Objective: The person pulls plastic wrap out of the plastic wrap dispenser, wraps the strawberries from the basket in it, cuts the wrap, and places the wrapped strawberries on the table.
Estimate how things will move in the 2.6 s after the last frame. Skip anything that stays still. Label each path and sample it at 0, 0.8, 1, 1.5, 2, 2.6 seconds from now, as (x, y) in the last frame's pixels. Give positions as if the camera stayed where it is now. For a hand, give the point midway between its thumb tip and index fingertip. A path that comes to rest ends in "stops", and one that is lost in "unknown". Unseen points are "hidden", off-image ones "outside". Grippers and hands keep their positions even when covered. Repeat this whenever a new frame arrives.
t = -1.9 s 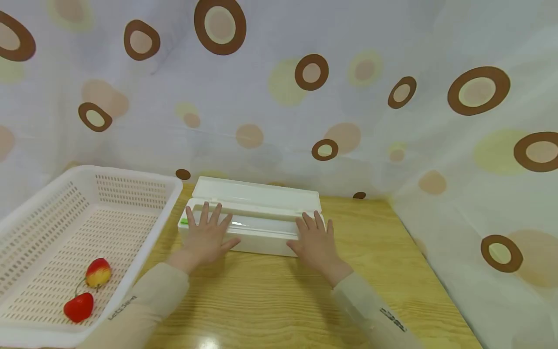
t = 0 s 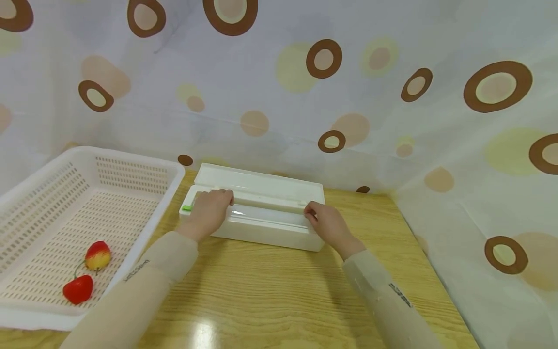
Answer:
clear plastic wrap sheet: (269, 213) (259, 206) (258, 204) (259, 200) (260, 197) (262, 188)
left hand: (237, 203) (212, 195) (215, 190) (217, 182) (212, 175) (220, 153)
right hand: (310, 215) (313, 205) (314, 203) (317, 198) (320, 189) (328, 175)

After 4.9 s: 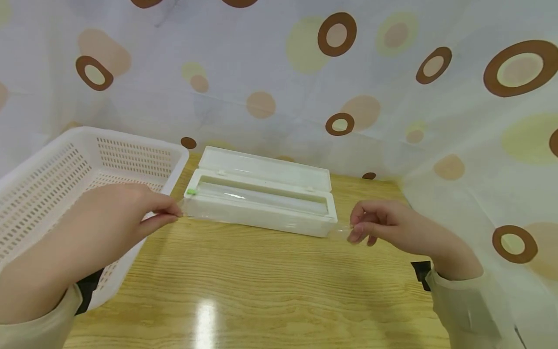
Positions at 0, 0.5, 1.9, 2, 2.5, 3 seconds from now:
clear plastic wrap sheet: (263, 213) (257, 237) (254, 255) stops
left hand: (186, 222) (181, 263) (187, 296) (188, 295) (187, 298) (195, 322)
right hand: (357, 228) (345, 267) (318, 304) stops

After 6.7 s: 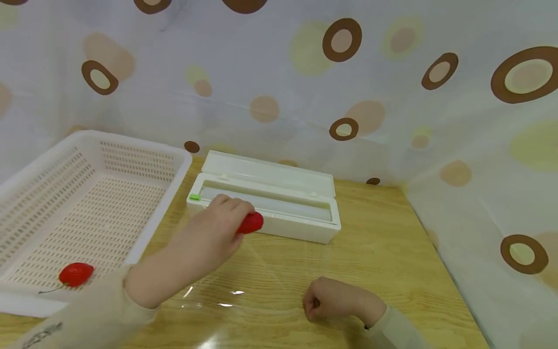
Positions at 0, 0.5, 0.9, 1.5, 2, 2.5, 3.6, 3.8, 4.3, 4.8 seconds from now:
clear plastic wrap sheet: (260, 266) (260, 265) (259, 266) (261, 262) (266, 250) (266, 248) stops
red and yellow strawberry: (248, 223) (270, 259) (269, 273) (266, 275) (265, 276) (265, 275) (263, 275) (263, 275) (258, 273) (259, 273)
left hand: (251, 223) (275, 257) (275, 271) (274, 271) (278, 279) (271, 270) (265, 267) (266, 267) (266, 266) (263, 262)
right hand: (317, 312) (318, 313) (318, 313) (320, 309) (324, 293) (325, 285) (324, 279) (283, 306) (271, 279) (270, 274)

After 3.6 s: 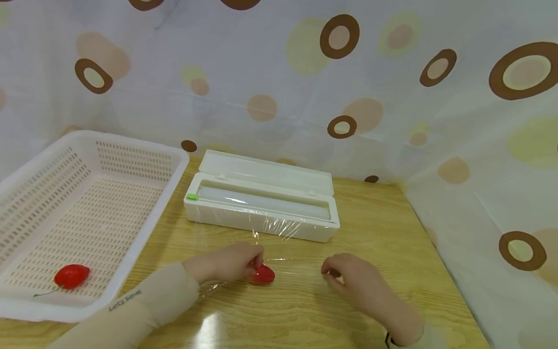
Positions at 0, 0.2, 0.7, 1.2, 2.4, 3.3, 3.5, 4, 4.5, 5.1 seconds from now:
clear plastic wrap sheet: (270, 250) (271, 251) (270, 250) (269, 248) (263, 245) (260, 242) (260, 241) (260, 239) (261, 237) (262, 234)
red and yellow strawberry: (262, 274) (262, 274) (257, 272) (257, 273) (254, 270) (259, 268) (259, 266) (260, 261) (262, 255) (266, 252)
left hand: (264, 266) (265, 266) (264, 266) (261, 261) (248, 252) (250, 261) (251, 261) (250, 258) (253, 245) (253, 244)
right hand: (322, 277) (282, 305) (269, 278) (269, 273) (267, 265) (272, 263) (272, 264) (273, 256) (275, 249) (277, 243)

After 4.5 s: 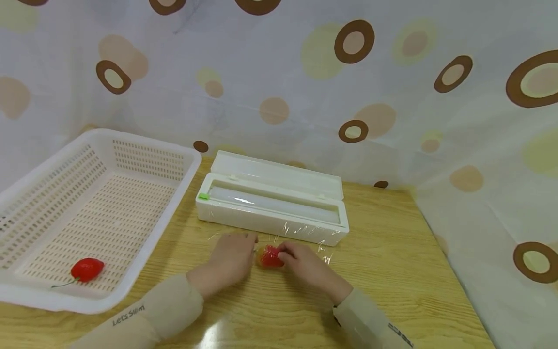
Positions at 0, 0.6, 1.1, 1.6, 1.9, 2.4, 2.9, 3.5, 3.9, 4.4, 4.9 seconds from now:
clear plastic wrap sheet: (269, 238) (270, 236) (271, 236) (271, 235) (271, 234) (271, 233) (270, 232) (269, 232) (268, 232) (265, 232) (258, 239)
left hand: (261, 246) (262, 245) (260, 246) (259, 243) (259, 244) (262, 245) (262, 245) (262, 246) (262, 245) (258, 240) (220, 220)
right hand: (283, 251) (286, 245) (288, 250) (307, 246) (289, 251) (298, 241) (302, 241) (310, 244) (290, 243) stops

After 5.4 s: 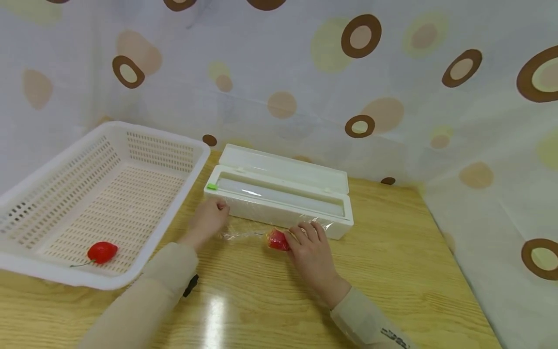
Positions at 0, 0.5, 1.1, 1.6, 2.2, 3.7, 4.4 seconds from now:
clear plastic wrap sheet: (263, 230) (269, 227) (260, 224) (228, 214) stops
green slide cutter: (212, 186) (212, 186) (212, 186) (212, 186) (213, 185) (236, 192) (252, 194)
left hand: (233, 211) (223, 200) stops
right hand: (293, 237) (293, 235) (292, 231) (270, 200) (224, 185) (243, 191) (258, 195)

